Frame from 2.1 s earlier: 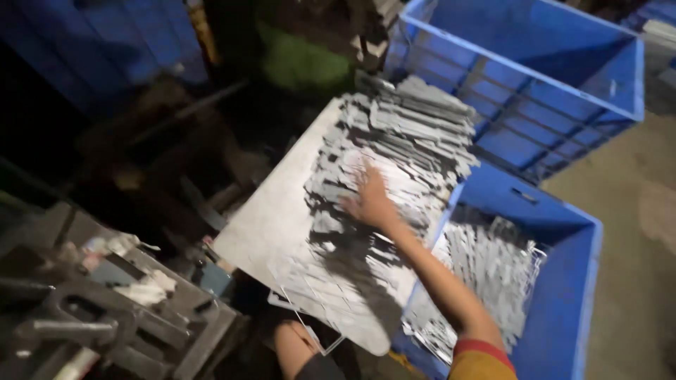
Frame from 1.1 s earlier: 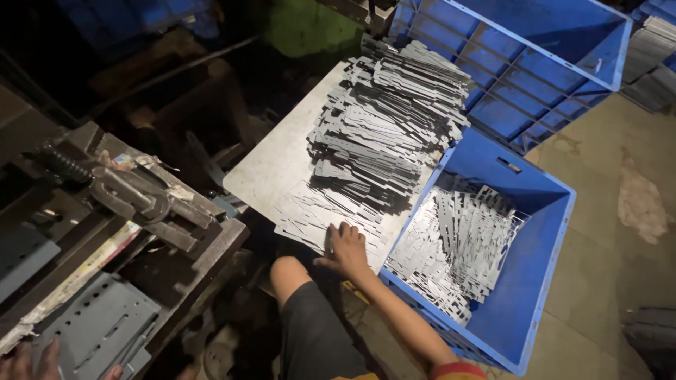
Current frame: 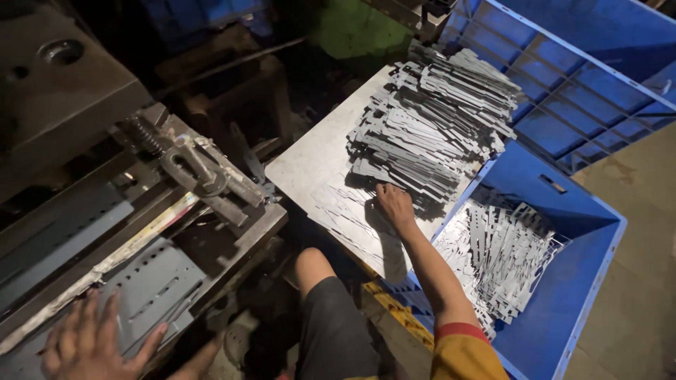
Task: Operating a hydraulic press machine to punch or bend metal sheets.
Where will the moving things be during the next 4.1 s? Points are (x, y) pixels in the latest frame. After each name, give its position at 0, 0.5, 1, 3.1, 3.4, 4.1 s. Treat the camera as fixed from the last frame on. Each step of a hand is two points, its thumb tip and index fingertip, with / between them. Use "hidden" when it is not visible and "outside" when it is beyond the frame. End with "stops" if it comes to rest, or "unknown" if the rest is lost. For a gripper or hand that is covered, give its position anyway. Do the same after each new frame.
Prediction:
thin metal scrap frame: (354, 220) (354, 220) (354, 220) (366, 216) (352, 222) (336, 206)
left hand: (156, 331)/(113, 296) (149, 339)/(104, 309) (152, 333)/(112, 300) unknown
right hand: (385, 193)/(383, 188) (397, 193)/(393, 170) (398, 192)/(394, 169) (346, 253)/(370, 221) (338, 263)/(362, 234) (355, 244)/(368, 217)

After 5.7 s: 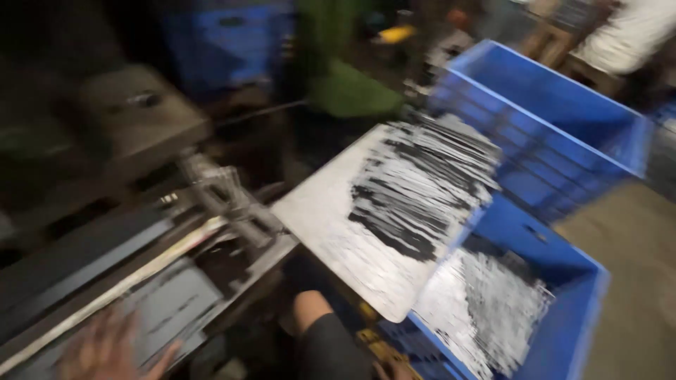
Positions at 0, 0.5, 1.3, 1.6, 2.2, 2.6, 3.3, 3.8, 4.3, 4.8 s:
grey perforated metal sheet: (90, 259) (90, 259) (90, 259) (90, 259) (207, 377) (212, 367) outside (3, 291) outside outside
grey perforated metal sheet: (143, 322) (143, 322) (67, 346) outside (39, 270) (38, 276) (38, 276) (234, 358) (229, 358) outside
left hand: (170, 339)/(138, 304) (191, 326)/(141, 297) (109, 341)/(95, 309) outside (37, 283)/(68, 279) (166, 313)/(206, 308) outside (7, 293)/(47, 286) (167, 361)/(200, 324) outside

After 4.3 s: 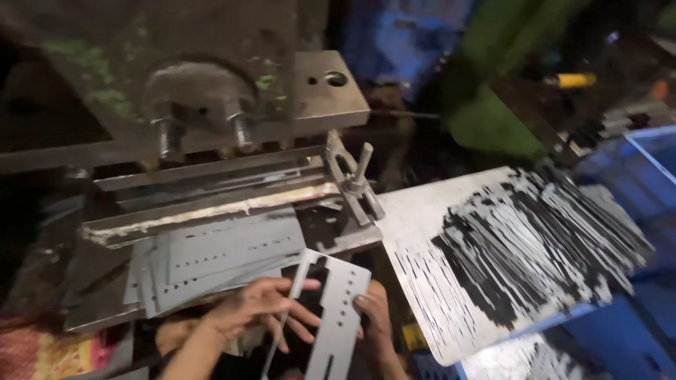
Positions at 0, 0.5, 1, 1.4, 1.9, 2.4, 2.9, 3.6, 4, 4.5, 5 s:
grey perforated metal sheet: (227, 185) (227, 185) (332, 293) (427, 300) (427, 300) hidden hidden hidden hidden hidden hidden
grey perforated metal sheet: (322, 322) (222, 305) (224, 181) (243, 184) (239, 202) (436, 294) (416, 301) stops
grey perforated metal sheet: (235, 249) (235, 249) (235, 249) (235, 249) (221, 257) (216, 256) (204, 292) (223, 191) (229, 189) stops
grey perforated metal sheet: hidden hidden hidden hidden hidden hidden (162, 274) (162, 274) (162, 274) (177, 269) (194, 269)
left hand: (289, 295)/(313, 282) (162, 314)/(177, 289) (206, 193)/(222, 201) (248, 290)/(243, 249) (219, 269)/(236, 248) (246, 263)/(242, 236) (215, 311)/(205, 313) (217, 195)/(239, 204) (265, 275)/(265, 242) (246, 288)/(258, 265) (254, 270)/(245, 234)
right hand: (360, 294)/(343, 298) (282, 209)/(270, 203) (412, 320)/(390, 325) (409, 325)/(412, 316) (285, 204)/(274, 217) (444, 335)/(429, 333) (332, 315)/(325, 311) (315, 338)/(309, 331) (315, 329)/(310, 326) (321, 331)/(316, 327) (310, 336)/(305, 336)

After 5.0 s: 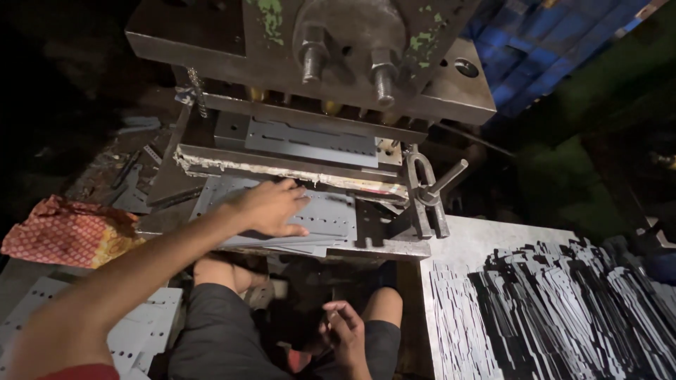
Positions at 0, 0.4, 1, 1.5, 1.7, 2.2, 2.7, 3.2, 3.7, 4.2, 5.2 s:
grey perforated metal sheet: (312, 144) (312, 144) (319, 198) (327, 300) (334, 302) (275, 231) (264, 171) (340, 157) (340, 157) (340, 157) (392, 287)
grey perforated metal sheet: (287, 213) (293, 204) (273, 165) (320, 139) (320, 139) (320, 139) (334, 190) (328, 285) (313, 304) (277, 263) (329, 163)
left hand: (306, 231)/(305, 195) (290, 202)/(299, 187) (267, 199)/(277, 192) (344, 237)/(354, 255) (330, 266)/(352, 265) (230, 235)/(243, 211) (238, 201)/(238, 180) (307, 157)/(316, 178) (306, 261)/(333, 269) (245, 260)/(258, 235) (312, 166)/(317, 166)
right hand: (333, 311)/(327, 308) (338, 304)/(333, 299) (370, 222)/(363, 243) (384, 311)/(363, 294) (381, 292)/(361, 288) (352, 194)/(341, 193) (363, 214)/(360, 231) (370, 304)/(359, 328) (369, 300)/(361, 293) (362, 199)/(347, 197) (431, 321)/(413, 322)

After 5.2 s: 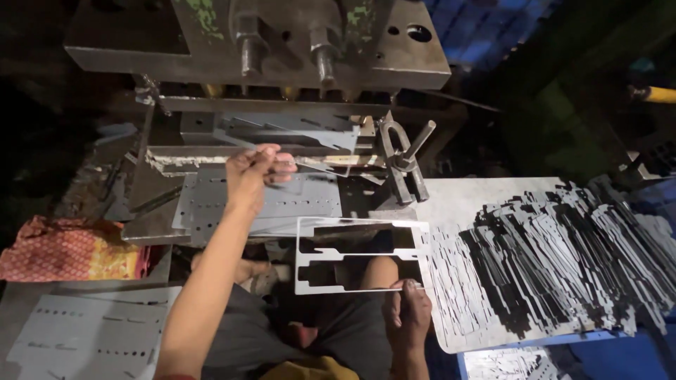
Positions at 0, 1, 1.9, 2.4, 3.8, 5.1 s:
grey perforated metal sheet: (361, 255) (442, 263) (445, 273) (445, 273) hidden hidden
grey perforated metal sheet: (287, 142) (445, 272) stops
grey perforated metal sheet: (275, 201) (275, 201) (255, 196) (248, 193) (270, 132) (315, 293)
grey perforated metal sheet: hidden hidden hidden (272, 212) (263, 194) (270, 129)
left hand: (270, 148)/(278, 148) (294, 206)/(291, 178) (261, 194)/(254, 177) (233, 200)/(244, 181) (198, 209)/(221, 198) (289, 257)/(313, 247)
right hand: (413, 283)/(396, 287) (463, 302)/(449, 304) (372, 262)/(366, 257) (351, 266)/(343, 262) (379, 269)/(375, 260) (355, 242)/(344, 239)

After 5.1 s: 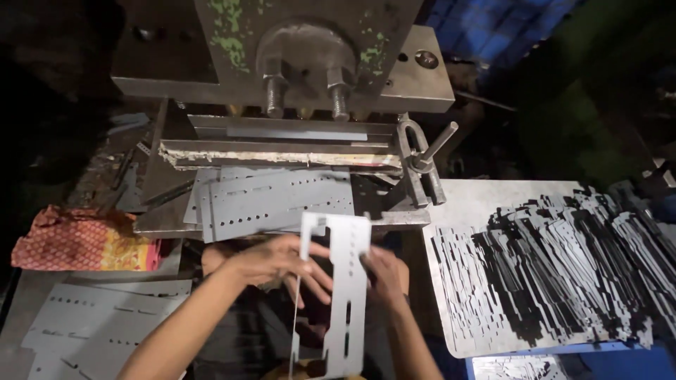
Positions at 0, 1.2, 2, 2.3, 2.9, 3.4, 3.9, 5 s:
grey perforated metal sheet: (332, 298) (302, 134) (365, 257) (473, 289) (463, 297) (463, 297) hidden hidden
grey perforated metal sheet: (298, 131) (326, 303) (291, 144) (282, 131) (304, 134) (304, 134) (465, 274) (461, 288)
grey perforated metal sheet: (280, 204) (280, 204) (280, 204) (280, 204) (280, 204) (280, 210) (282, 198) (299, 130)
left hand: (311, 261)/(333, 252) (315, 266)/(337, 263) (279, 136)/(292, 135) (273, 141)/(293, 145) (288, 226)/(287, 232) (266, 248)/(270, 217) (265, 230)/(279, 178) (313, 195)/(307, 176)
right hand: (373, 248)/(362, 245) (378, 278)/(365, 287) (427, 288)/(407, 286) (487, 346)/(476, 335) (448, 307)/(430, 306) (352, 156)/(337, 160) (470, 311)/(454, 308) (366, 290)/(356, 288)

